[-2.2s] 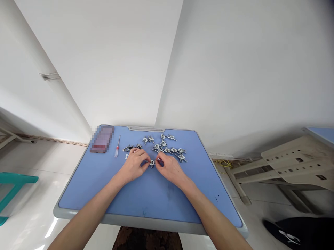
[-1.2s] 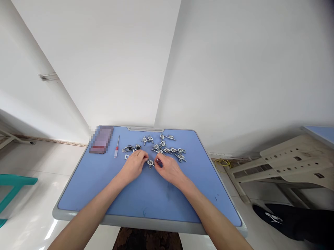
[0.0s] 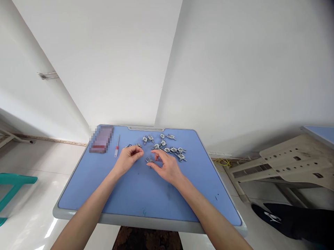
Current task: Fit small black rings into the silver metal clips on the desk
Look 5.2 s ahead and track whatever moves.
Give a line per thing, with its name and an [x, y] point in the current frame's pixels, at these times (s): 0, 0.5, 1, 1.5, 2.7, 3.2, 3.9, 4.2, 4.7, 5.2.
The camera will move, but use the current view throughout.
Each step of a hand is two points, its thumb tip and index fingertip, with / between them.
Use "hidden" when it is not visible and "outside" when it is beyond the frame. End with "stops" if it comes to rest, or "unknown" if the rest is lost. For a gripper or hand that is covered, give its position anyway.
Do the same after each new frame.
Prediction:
red-handled small screwdriver: [157, 158] [157, 163] [158, 163] [161, 160] [162, 160] [162, 160] [164, 158] [168, 155] [164, 157] [161, 160]
silver ring-shaped cap: hidden [151, 161] [152, 159] hidden hidden [152, 157] [153, 154] [157, 151] [153, 155] [145, 156]
left hand: [143, 152]/[142, 155] [142, 155]/[143, 158] [142, 157]/[149, 152] [144, 153]/[148, 152] [150, 160]/[152, 162] [150, 156]/[153, 157] [150, 156]/[150, 159] [143, 152]/[145, 155] [147, 154]/[148, 153] [141, 150]/[142, 152]
right hand: [149, 163]/[150, 155] [152, 164]/[151, 161] [151, 161]/[150, 160] [153, 158]/[152, 158] [157, 157]/[155, 158] [153, 159]/[152, 159] [156, 154]/[156, 158] [159, 152]/[160, 155] [155, 156]/[155, 159] [153, 160]/[156, 162]

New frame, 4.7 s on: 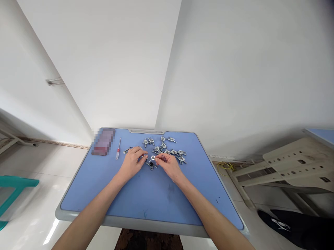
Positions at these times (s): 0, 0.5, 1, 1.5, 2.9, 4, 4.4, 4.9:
red-handled small screwdriver: [164, 160] [161, 163] [158, 165] [158, 165] [170, 163] [161, 159] stops
silver metal clip with black center: [160, 153] [160, 153] [160, 153] [160, 153] [151, 168] stops
silver ring-shaped cap: [153, 158] [145, 158] [146, 158] hidden hidden hidden hidden hidden
left hand: [147, 156]/[148, 155] [142, 152]/[143, 154] [144, 157]/[145, 160] [151, 165]/[154, 161] [152, 172]/[152, 164] [155, 171]/[151, 167] [155, 170]/[151, 167] [154, 168]/[152, 167]
right hand: [155, 158]/[155, 161] [153, 162]/[156, 165] [153, 166]/[155, 167] [157, 167]/[156, 167] [164, 159]/[161, 158] [161, 154]/[159, 157] [161, 155]/[157, 151] [158, 158]/[162, 160]

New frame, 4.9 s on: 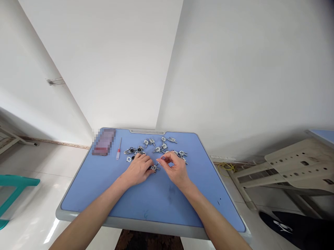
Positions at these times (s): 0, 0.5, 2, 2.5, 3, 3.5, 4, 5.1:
right hand: [158, 158]/[162, 161] [162, 157]/[157, 160] [155, 154]/[151, 146] [158, 156]/[159, 149] [160, 158]/[160, 152] [159, 159]/[158, 152] [159, 159]/[160, 151] [158, 161]/[153, 154]

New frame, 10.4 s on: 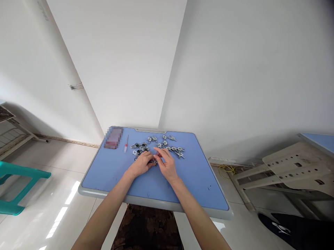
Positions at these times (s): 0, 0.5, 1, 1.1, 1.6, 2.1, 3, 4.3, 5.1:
red-handled small screwdriver: [158, 153] [158, 153] [158, 152] [159, 152] [167, 151] [163, 159] [160, 159] hidden hidden
left hand: [155, 163]/[154, 162] [153, 162]/[154, 162] [153, 162]/[154, 162] [153, 162]/[154, 163] [153, 164]/[156, 158] [154, 160]/[155, 162] [153, 159]/[154, 161] [151, 160]/[153, 161] [151, 156]/[151, 156]
right hand: [157, 155]/[153, 148] [158, 155]/[155, 147] [158, 154]/[156, 146] [158, 155]/[156, 146] [165, 152]/[163, 148] [158, 160]/[158, 161] [159, 158]/[157, 159] [160, 157]/[156, 157] [156, 159]/[152, 158]

